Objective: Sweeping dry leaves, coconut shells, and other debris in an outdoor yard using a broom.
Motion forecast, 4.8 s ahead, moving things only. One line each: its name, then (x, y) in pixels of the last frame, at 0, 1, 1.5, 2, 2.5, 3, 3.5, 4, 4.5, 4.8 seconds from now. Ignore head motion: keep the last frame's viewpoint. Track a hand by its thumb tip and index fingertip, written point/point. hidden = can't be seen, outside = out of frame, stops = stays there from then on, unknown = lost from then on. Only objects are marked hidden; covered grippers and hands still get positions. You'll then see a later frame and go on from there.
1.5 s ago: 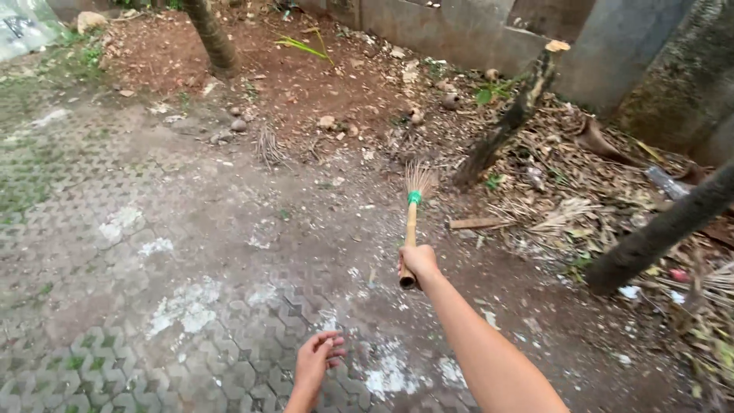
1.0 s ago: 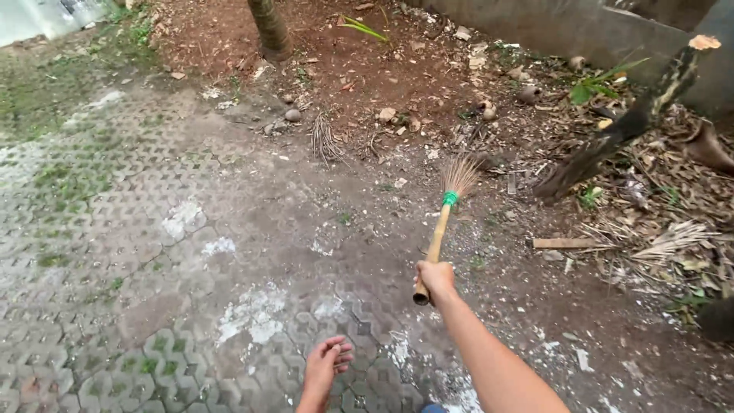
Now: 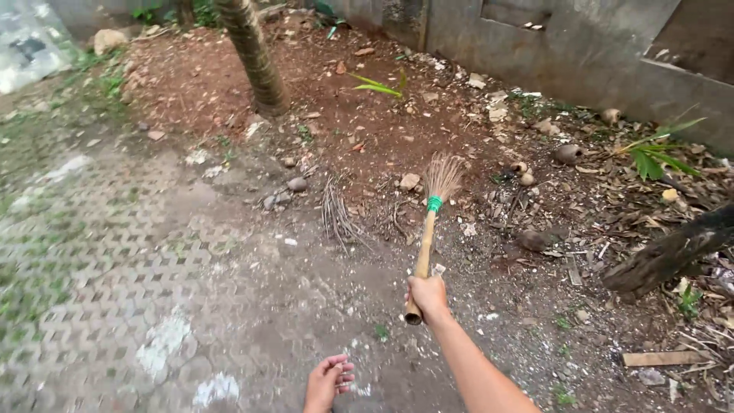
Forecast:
stick broom with bamboo handle and green band: (429, 232) (339, 157) (302, 128) (278, 125) (292, 117) (334, 96) (347, 88) (351, 64) (372, 60) (380, 58)
left hand: (339, 363)/(345, 355) (247, 261)/(253, 258) (225, 244)/(230, 242) (227, 236)/(234, 235) (239, 223)/(245, 223) (296, 179)/(304, 180) (313, 163)/(319, 166) (341, 116)/(347, 118) (380, 83)/(382, 87) (385, 82)/(388, 84)
right hand: (410, 280)/(410, 287) (313, 178)/(314, 180) (283, 149)/(281, 153) (265, 151)/(262, 155) (282, 151)/(281, 154) (329, 134)/(329, 138) (345, 122)/(347, 126) (357, 94)/(359, 96) (375, 73)/(376, 76) (380, 67)/(381, 71)

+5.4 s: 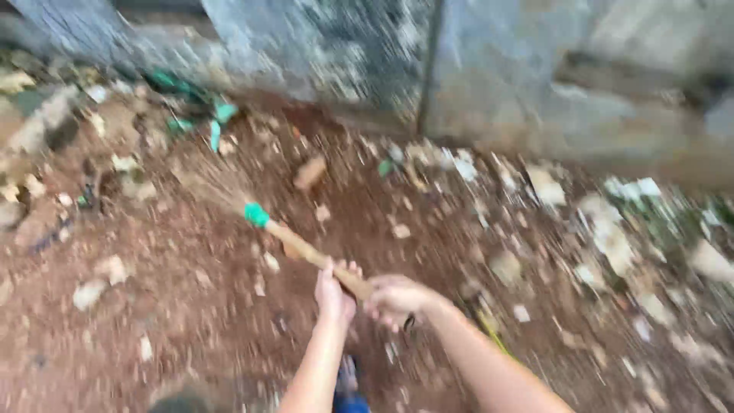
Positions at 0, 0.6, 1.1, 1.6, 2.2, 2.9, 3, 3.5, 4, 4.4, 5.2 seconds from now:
stick broom with bamboo handle and green band: (287, 237) (325, 189) (299, 214) (387, 224) (422, 198) (425, 194) (452, 198) (522, 234) (499, 219) (469, 211) (472, 232)
left hand: (330, 259)/(337, 261) (340, 218)/(343, 225) (325, 246)/(328, 251) (391, 267)/(391, 270) (432, 229)/(431, 236) (458, 236)/(446, 233) (469, 236)/(467, 240) (544, 298)/(529, 279) (497, 263)/(492, 262) (502, 257)/(482, 247) (490, 282)/(473, 269)
right hand: (370, 304)/(366, 302) (324, 233)/(322, 238) (316, 264)/(317, 270) (357, 280)/(353, 281) (409, 227)/(405, 228) (472, 248)/(472, 256) (474, 244)/(475, 246) (556, 325)/(549, 327) (499, 274)/(496, 276) (525, 270)/(521, 280) (503, 297)/(501, 307)

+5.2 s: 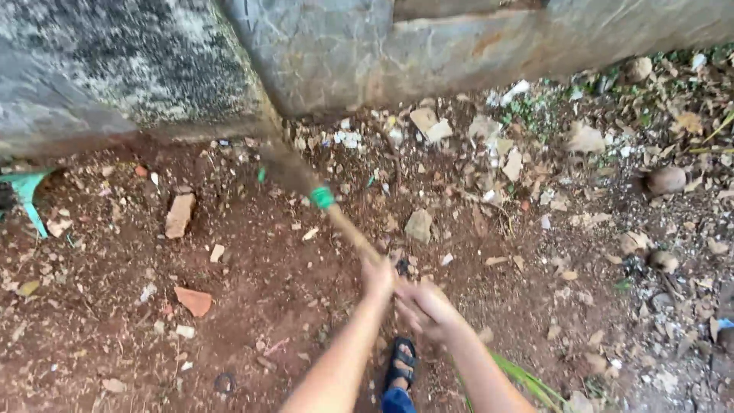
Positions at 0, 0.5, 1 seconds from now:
stick broom with bamboo handle and green band: (347, 227) (349, 222) (467, 209)
left hand: (389, 265)/(369, 255) (412, 271)/(376, 259) (493, 280)/(477, 253)
right hand: (403, 292)/(404, 305) (438, 311)/(431, 318) (489, 334)/(482, 329)

